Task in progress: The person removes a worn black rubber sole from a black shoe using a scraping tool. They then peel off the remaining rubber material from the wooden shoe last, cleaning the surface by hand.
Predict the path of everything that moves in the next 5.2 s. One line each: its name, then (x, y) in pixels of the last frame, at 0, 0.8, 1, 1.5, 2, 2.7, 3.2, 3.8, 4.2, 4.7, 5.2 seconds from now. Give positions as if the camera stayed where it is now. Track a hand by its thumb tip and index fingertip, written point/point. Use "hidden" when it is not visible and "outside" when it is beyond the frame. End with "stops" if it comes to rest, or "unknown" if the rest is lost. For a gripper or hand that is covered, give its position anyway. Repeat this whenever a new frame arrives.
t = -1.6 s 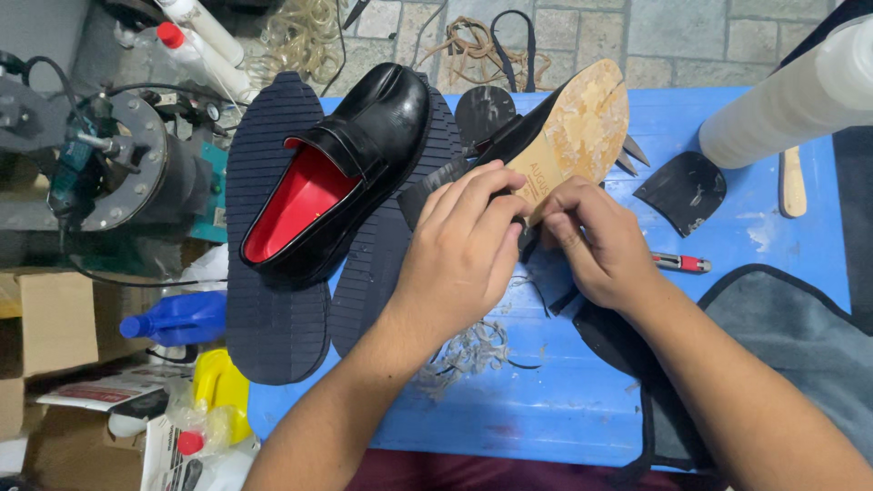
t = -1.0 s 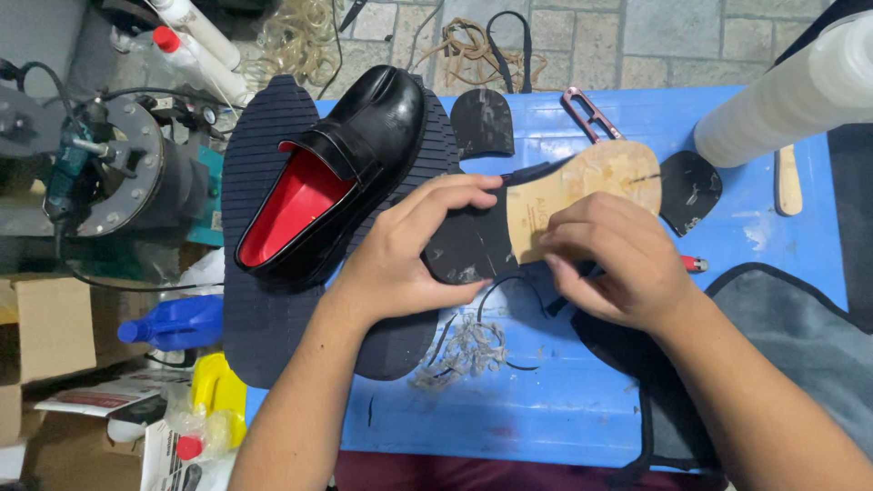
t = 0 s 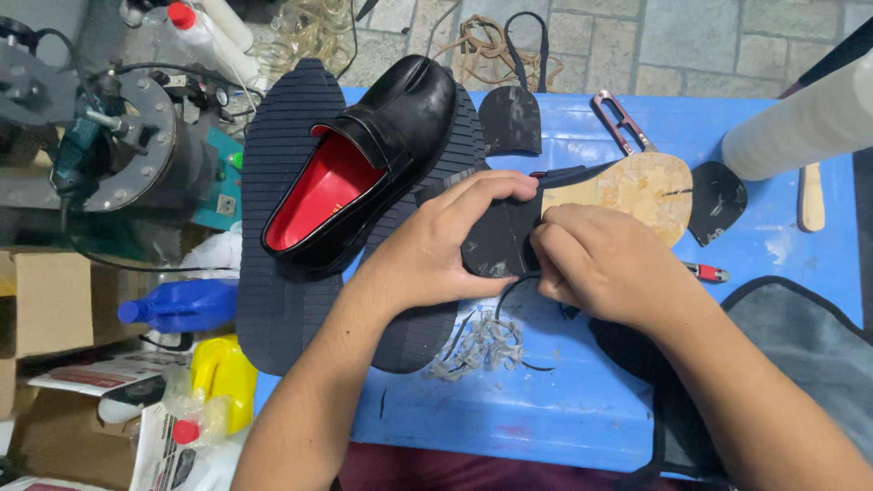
black shoe with exposed tan sole: (576, 210) (582, 208) (582, 204) (588, 195) stops
small metal scraping blade: hidden hidden hidden (592, 252) (609, 284) (579, 263) (578, 262) (607, 240) (578, 262) (578, 259) (592, 243)
left hand: (512, 279)/(528, 190) (527, 285)/(531, 201) (537, 278)/(530, 194) (541, 274)/(526, 183) (544, 277)/(525, 185) (547, 290)/(536, 197) stops
right hand: (544, 281)/(548, 247) (570, 261)/(570, 239) (568, 265)/(571, 245) (622, 280)/(625, 257) (615, 306)/(615, 278) (590, 278)/(576, 248) (587, 274)/(575, 249) (613, 252)/(604, 226) (587, 280)/(575, 248) (587, 273)/(576, 249) (600, 257)/(592, 233)

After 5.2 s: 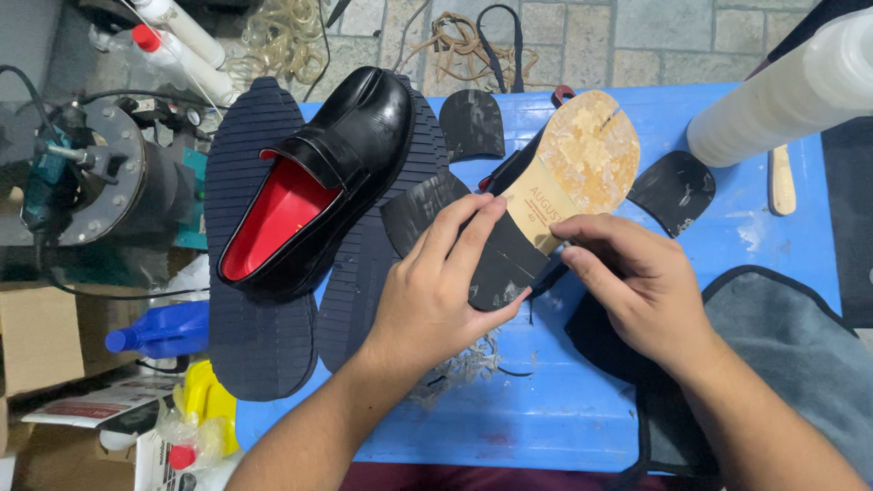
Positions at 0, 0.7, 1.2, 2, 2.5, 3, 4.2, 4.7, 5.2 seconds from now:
black shoe with exposed tan sole: (551, 198) (548, 203) (534, 188) (537, 252) (534, 249) stops
small metal scraping blade: (563, 244) (548, 260) (559, 279) (509, 283) (502, 284) (502, 279) (496, 270) hidden hidden
left hand: (521, 295)/(499, 201) (507, 309)/(507, 196) (490, 283)/(455, 173) (481, 303)/(487, 174) (478, 304)/(486, 163) (476, 300)/(483, 160) (476, 296)/(486, 159) (477, 296)/(487, 161) (479, 295)/(488, 189)
right hand: (572, 257)/(563, 234) (559, 277)/(543, 247) (576, 297)/(570, 269) (534, 300)/(510, 275) (541, 296)/(503, 273) (527, 293)/(506, 268) (525, 282)/(498, 262) (525, 291)/(490, 265) (530, 281)/(502, 256)

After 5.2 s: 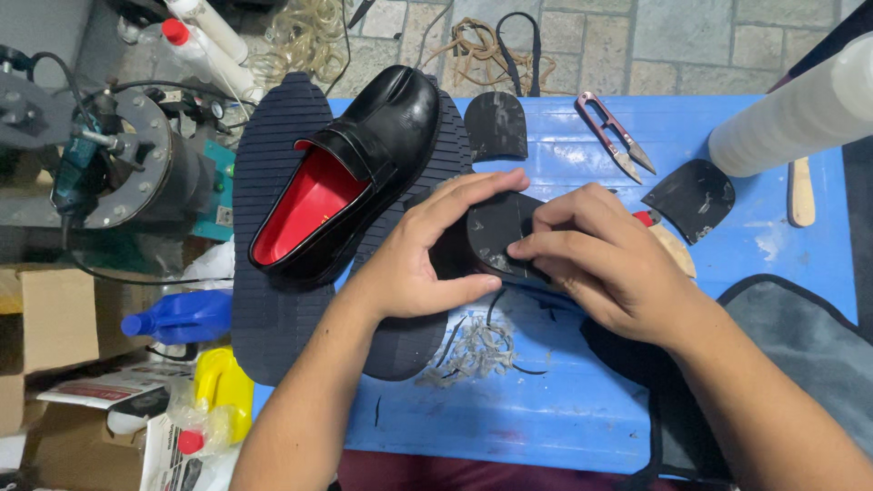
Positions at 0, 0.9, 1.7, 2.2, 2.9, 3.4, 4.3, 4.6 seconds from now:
black shoe with exposed tan sole: (551, 243) (561, 255) (552, 239) (553, 238) (552, 238) (552, 238) (543, 164) (544, 159)
small metal scraping blade: hidden hidden hidden hidden hidden hidden (560, 223) (547, 251)
left hand: (496, 288)/(511, 182) (506, 290)/(514, 177) (510, 288)/(511, 171) (510, 290)/(511, 172) (509, 288)/(509, 170) (512, 290)/(513, 170) (520, 253)/(489, 223) (520, 263)/(490, 224)
right hand: (547, 276)/(522, 250) (566, 241)/(541, 201) (542, 282)/(519, 252) (545, 281)/(524, 254) (544, 282)/(522, 255) (538, 280)/(520, 256) (577, 239)/(574, 218) (564, 264)/(557, 242)

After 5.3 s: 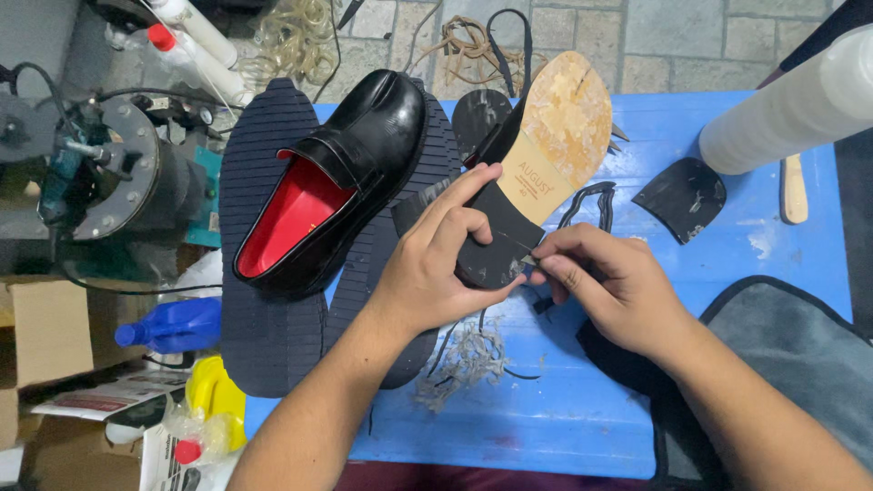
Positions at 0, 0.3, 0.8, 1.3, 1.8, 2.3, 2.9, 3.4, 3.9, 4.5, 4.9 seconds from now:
right hand: (551, 264)/(542, 257) (545, 269)/(540, 256) (542, 271)/(537, 258) (542, 272)/(540, 259) (541, 274)/(539, 261) (543, 264)/(540, 253) (545, 266)/(542, 256) (545, 268)/(540, 257) (547, 260)/(544, 248) (546, 262)/(545, 252) (555, 268)/(556, 244)

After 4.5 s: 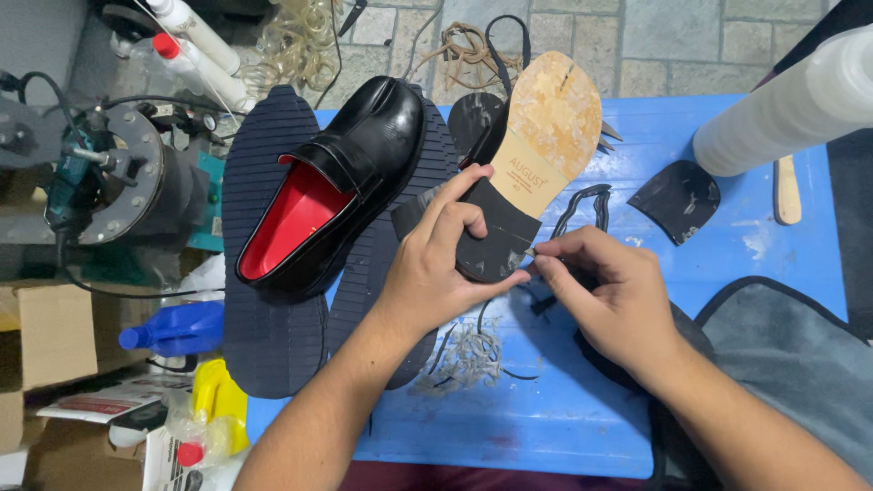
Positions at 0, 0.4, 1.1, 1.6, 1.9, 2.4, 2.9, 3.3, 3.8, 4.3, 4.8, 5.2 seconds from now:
black shoe with exposed tan sole: (529, 166) (527, 159) (524, 158) (523, 157) (521, 156) (520, 156) (521, 158) (522, 156) (521, 157) (523, 159) (511, 161) (506, 168)
small metal scraping blade: (531, 254) (541, 253) (536, 274) (535, 271) (532, 273) (532, 272) (533, 268) (529, 270) (531, 267) (539, 260) (548, 270) hidden
left hand: (523, 277)/(476, 229) (528, 279)/(475, 228) (525, 283)/(493, 233) (534, 281)/(492, 233) (526, 282)/(488, 237) (525, 282)/(487, 237) (525, 282)/(488, 235) (535, 282)/(487, 232) (537, 285)/(484, 237) (530, 277)/(485, 239) (535, 273)/(479, 222) (504, 292)/(484, 251)
right hand: (545, 264)/(544, 254) (553, 270)/(554, 246) (551, 289)/(549, 265) (548, 284)/(547, 263) (550, 287)/(548, 265) (547, 287)/(546, 265) (545, 285)/(544, 259) (547, 284)/(539, 259) (546, 278)/(542, 257) (552, 272)/(547, 251) (561, 264)/(566, 243) (534, 276)/(546, 220)

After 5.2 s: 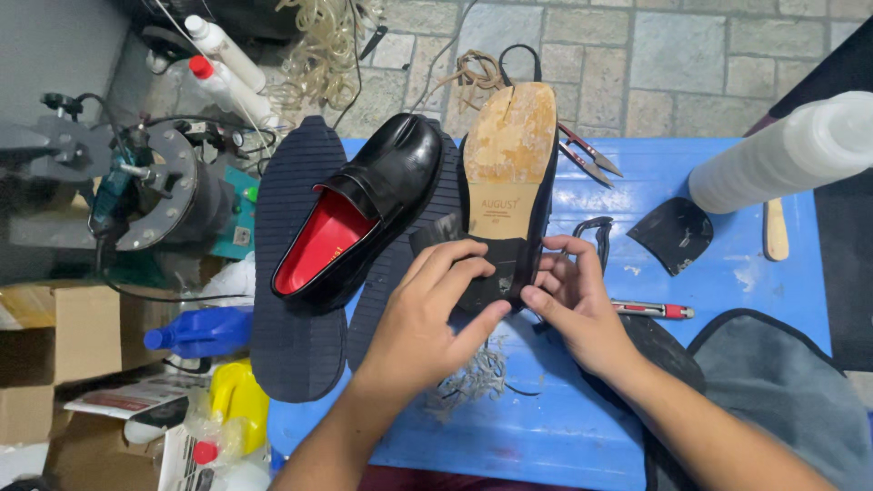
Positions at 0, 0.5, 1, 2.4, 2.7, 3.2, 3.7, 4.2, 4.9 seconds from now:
left hand: (503, 312)/(485, 273) (501, 308)/(500, 293) (516, 294)/(511, 283) (518, 295)/(518, 276) (518, 301)/(514, 281) (519, 286)/(511, 280) (517, 291)/(510, 283) (527, 296)/(524, 272) (519, 293)/(512, 282)
right hand: (531, 295)/(544, 242) (535, 294)/(546, 240) (539, 293)/(549, 241) (518, 328)/(526, 251) (510, 321)/(516, 254) (518, 322)/(521, 253) stops

